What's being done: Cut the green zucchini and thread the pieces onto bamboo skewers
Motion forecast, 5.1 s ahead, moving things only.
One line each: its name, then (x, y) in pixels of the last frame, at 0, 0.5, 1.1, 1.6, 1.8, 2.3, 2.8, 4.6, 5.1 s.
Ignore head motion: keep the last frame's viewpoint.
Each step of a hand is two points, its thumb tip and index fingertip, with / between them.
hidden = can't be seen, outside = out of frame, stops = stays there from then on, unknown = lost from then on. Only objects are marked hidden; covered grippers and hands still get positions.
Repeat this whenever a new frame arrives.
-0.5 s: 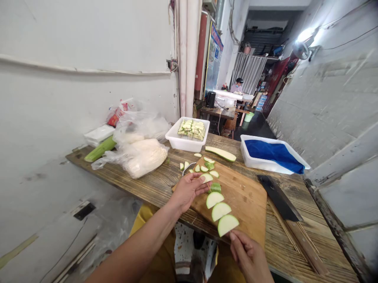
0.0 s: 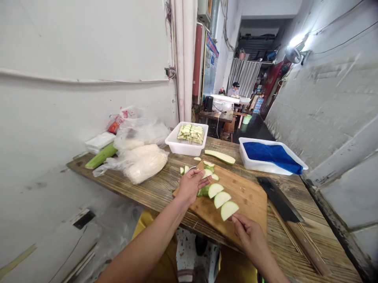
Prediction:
bamboo skewer with zucchini slices: (222, 200) (221, 201) (221, 201) (220, 201) (220, 201) (219, 201) (219, 201) (189, 125) hidden
small half-moon zucchini slice: (207, 174) (207, 177) (208, 178) (207, 179) (208, 179) (208, 180) (210, 182) hidden hidden
left hand: (206, 171)/(202, 173) (208, 174)/(205, 176) (209, 177)/(206, 178) (209, 179)/(206, 179) (209, 179)/(206, 179) (210, 180)/(206, 181) (210, 182)/(205, 183) (170, 181)/(168, 192) (169, 183)/(167, 189)
right hand: (231, 217)/(224, 216) (230, 218)/(224, 219) (229, 219)/(223, 221) (228, 219)/(222, 220) (228, 218)/(222, 220) (227, 218)/(221, 219) (226, 218)/(220, 218) (190, 125)/(193, 124) (305, 204)/(303, 209)

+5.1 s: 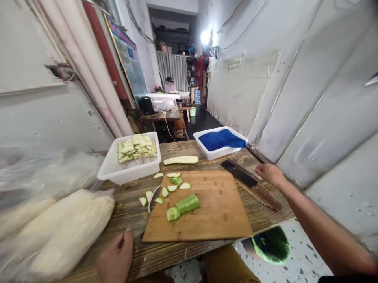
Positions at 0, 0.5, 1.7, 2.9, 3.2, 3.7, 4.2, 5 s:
cleaver with wooden handle: (249, 181) (250, 181) (262, 170) (252, 171) stops
thin bamboo skewer: hidden hidden hidden hidden hidden (238, 202) (229, 203) (198, 220)
left hand: (130, 230)/(131, 239) (136, 230)/(135, 244) (134, 231)/(133, 242) (172, 218)/(168, 210) (181, 212)/(176, 196) (199, 211)/(194, 191) (200, 206)/(196, 193) (162, 201)/(168, 195)
right hand: (257, 168)/(257, 172) (259, 193)/(261, 193) (265, 179)/(270, 181) (251, 181)/(252, 178) (255, 179)/(258, 184) (241, 205)/(237, 204) (236, 214)/(232, 215) (216, 238)/(207, 234)

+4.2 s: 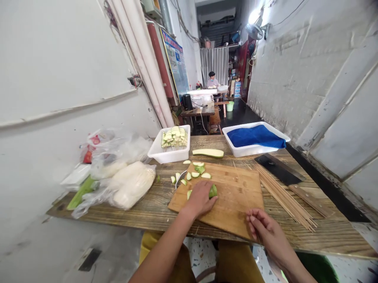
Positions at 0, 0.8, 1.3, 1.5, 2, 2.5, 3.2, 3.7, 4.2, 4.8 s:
thin bamboo skewer: (245, 203) (209, 207) (203, 211) (203, 211) (205, 210) (207, 209) (207, 207) (208, 205) (208, 204) (216, 204)
large half-moon zucchini slice: hidden (187, 185) (185, 185) (185, 186) (192, 189) (196, 189) (198, 192) (204, 196) (203, 193) (212, 193)
left hand: (216, 197)/(214, 185) (183, 182)/(189, 178) (181, 182)/(187, 180) (181, 181)/(187, 180) (190, 183)/(195, 183) (193, 184)/(197, 184) (196, 187)/(200, 188) (201, 190)/(206, 189) (200, 190)/(205, 189) (210, 188)/(213, 188)
right hand: (249, 215)/(247, 216) (222, 228)/(216, 222) (217, 235)/(210, 225) (217, 234)/(210, 224) (212, 227)/(206, 222) (210, 220)/(205, 221) (210, 218)/(205, 219) (209, 215)/(204, 217) (215, 220)/(209, 223) (224, 225)/(222, 236)

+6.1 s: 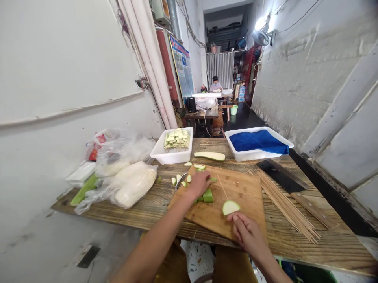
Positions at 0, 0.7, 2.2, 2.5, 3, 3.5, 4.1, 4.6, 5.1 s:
thin bamboo skewer: (228, 200) (217, 208) (227, 204) (227, 204) (224, 209) (216, 211) stops
large half-moon zucchini slice: (231, 208) (222, 217) (231, 213) (231, 213) (229, 219) (221, 221) (220, 222) (220, 218) (218, 219)
half-moon zucchini slice: hidden hidden hidden hidden (200, 177) (199, 181) (200, 183) (205, 184) (206, 185)
left hand: (211, 181)/(211, 178) (201, 175)/(203, 176) (214, 204)/(214, 189) (213, 203)/(218, 192) (201, 181)/(203, 171) (197, 179)/(200, 177) (198, 180)/(202, 179) (203, 182)/(207, 179) (204, 180)/(205, 183)
right hand: (233, 214)/(229, 221) (224, 225)/(219, 233) (233, 220)/(228, 223) (233, 221)/(229, 224) (233, 228)/(226, 232) (225, 230)/(218, 237) (225, 229)/(219, 237) (223, 226)/(219, 233) (220, 225)/(215, 233)

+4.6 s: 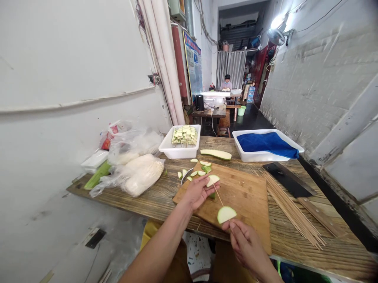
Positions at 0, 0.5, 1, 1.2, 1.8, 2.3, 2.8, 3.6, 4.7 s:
thin bamboo skewer: (222, 204) (220, 205) (225, 200) (232, 197) (235, 197) (226, 204) (223, 204) (222, 205) (220, 202)
large half-moon zucchini slice: (226, 214) (223, 214) (226, 204) (233, 202) (236, 203) (230, 212) (227, 213) (225, 213) (221, 210)
half-moon zucchini slice: (213, 180) (213, 181) (226, 193) (230, 191) (233, 192) (225, 201) (222, 202) (220, 202) (219, 198)
half-moon zucchini slice: (201, 173) (201, 173) (201, 173) (201, 173) (203, 173) (209, 174) (207, 175) (207, 178) (215, 185)
left hand: (211, 178)/(214, 176) (212, 177)/(212, 179) (226, 189)/(226, 191) (215, 181)/(215, 178) (208, 183)/(206, 179) (208, 173)/(208, 170) (207, 173)/(208, 171) (207, 175)/(208, 175) (215, 181)/(216, 182)
right hand: (229, 222)/(223, 228) (226, 220)/(220, 228) (225, 210)/(223, 219) (234, 209)/(230, 216) (237, 208)/(234, 215) (232, 219)/(229, 228) (230, 220)/(227, 230) (227, 219)/(223, 228) (223, 215)/(220, 226)

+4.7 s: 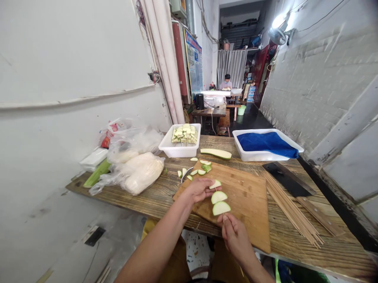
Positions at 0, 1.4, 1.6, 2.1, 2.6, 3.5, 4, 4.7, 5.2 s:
thin bamboo skewer: (220, 201) (229, 194) (226, 197) (223, 200) (223, 200) (224, 200) (224, 201) (224, 198) (224, 196)
large half-moon zucchini slice: (221, 208) (231, 201) (229, 205) (227, 208) (227, 209) (228, 209) (227, 210) (227, 205) (227, 203)
half-moon zucchini slice: (219, 197) (228, 192) (225, 195) (223, 198) (223, 198) (223, 198) (223, 199) (223, 195) (223, 192)
half-moon zucchini slice: (215, 184) (225, 184) (221, 187) (219, 189) (219, 190) (219, 190) (219, 191) (220, 187) (220, 184)
small half-moon zucchini slice: hidden (205, 168) (210, 176) (209, 174) (211, 174) (210, 175) (212, 177) (213, 176) (218, 178)
left hand: (215, 180)/(216, 181) (204, 163)/(208, 167) (211, 170)/(212, 173) (209, 173)/(211, 171) (210, 172)/(210, 173) (210, 173)/(210, 173) (212, 175)/(211, 175) (212, 176)/(213, 175) (215, 177)/(216, 177)
right hand: (223, 214)/(219, 225) (233, 208)/(230, 216) (232, 212)/(229, 221) (231, 215)/(229, 225) (230, 214)/(227, 224) (230, 215)/(228, 225) (230, 215)/(228, 226) (230, 211)/(227, 221) (228, 208)/(226, 218)

